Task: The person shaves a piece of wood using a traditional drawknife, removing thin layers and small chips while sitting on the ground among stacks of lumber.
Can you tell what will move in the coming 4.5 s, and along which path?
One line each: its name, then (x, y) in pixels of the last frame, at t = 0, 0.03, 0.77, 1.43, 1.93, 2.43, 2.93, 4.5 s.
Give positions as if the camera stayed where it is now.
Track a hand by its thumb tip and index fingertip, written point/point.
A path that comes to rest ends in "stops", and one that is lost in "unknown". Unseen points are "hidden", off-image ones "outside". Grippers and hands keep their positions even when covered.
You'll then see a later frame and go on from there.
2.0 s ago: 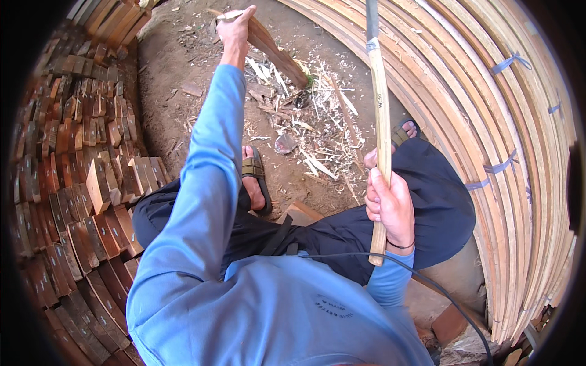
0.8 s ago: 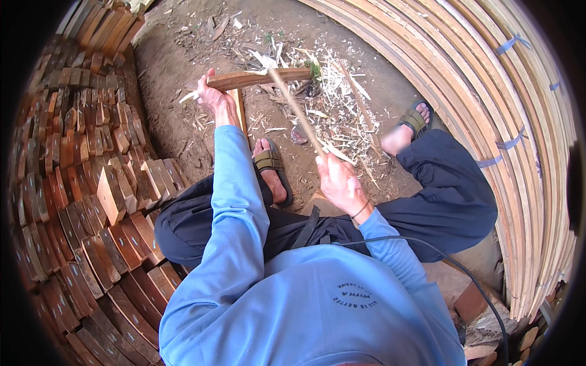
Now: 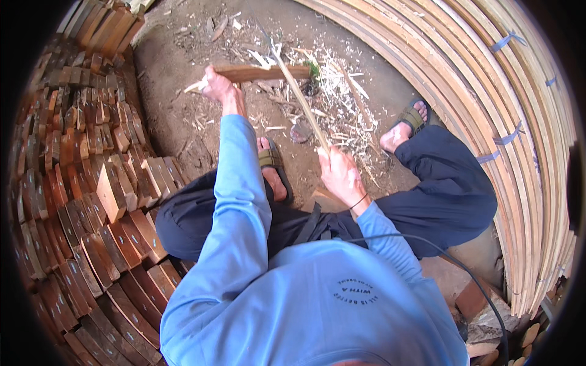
long wooden-handled knife: (292, 84) (291, 83) (291, 93) (295, 88) (312, 77) (291, 89) (295, 96) (298, 98)
left hand: (207, 67)/(212, 69) (208, 67)/(213, 70) (220, 56)/(225, 60) (218, 59)/(225, 65) (216, 61)/(223, 67) (219, 58)/(227, 63) (222, 58)/(231, 61) (218, 55)/(225, 55)
right hand: (319, 155)/(326, 162) (319, 155)/(325, 161) (315, 156)/(321, 156) (318, 153)/(326, 156) (329, 146)/(335, 157) (326, 150)/(328, 158) (326, 146)/(330, 159) (317, 147)/(321, 160)

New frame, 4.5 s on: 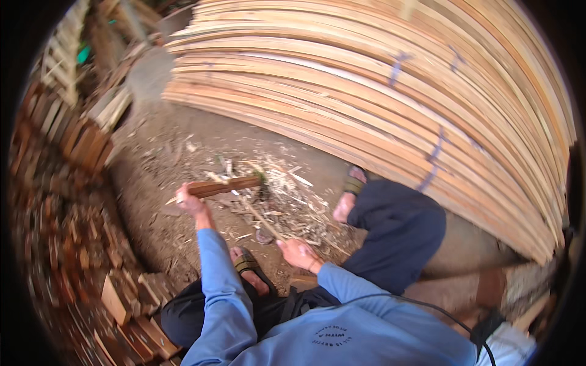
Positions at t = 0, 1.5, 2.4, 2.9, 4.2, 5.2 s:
long wooden-handled knife: (251, 209) (240, 193) (241, 190) (244, 208) (232, 193) (239, 191)

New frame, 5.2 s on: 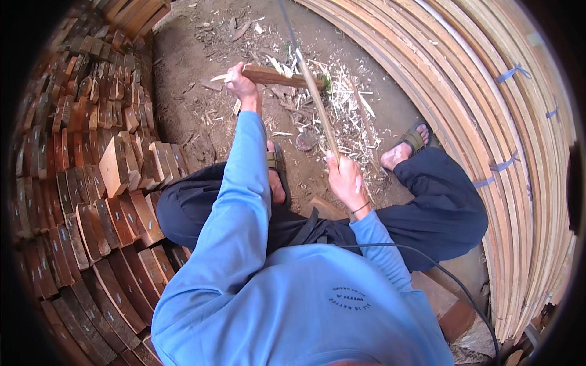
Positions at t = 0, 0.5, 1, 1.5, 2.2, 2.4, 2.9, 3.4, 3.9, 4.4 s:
long wooden-handled knife: (310, 83) (305, 108) (302, 96) (305, 99) (307, 98) (307, 100) (308, 86) (310, 109) (307, 91) (305, 114)

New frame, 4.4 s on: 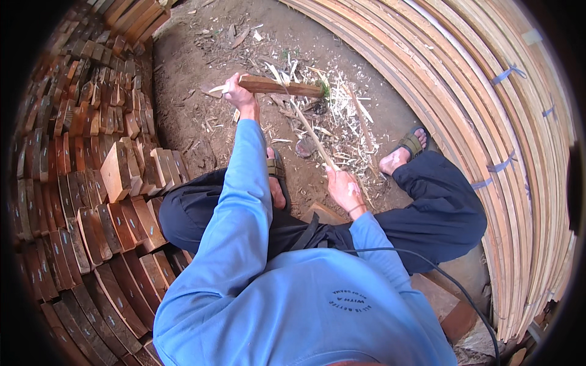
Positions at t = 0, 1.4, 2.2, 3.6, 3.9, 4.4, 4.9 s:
long wooden-handled knife: (303, 119) (305, 114) (317, 82) (305, 112) (304, 103) (312, 96) (303, 115)
right hand: (329, 166)/(332, 180) (327, 163)/(332, 176) (331, 148)/(334, 165) (327, 165)/(333, 175) (326, 166)/(332, 179) (325, 154)/(331, 168) (324, 162)/(329, 177)

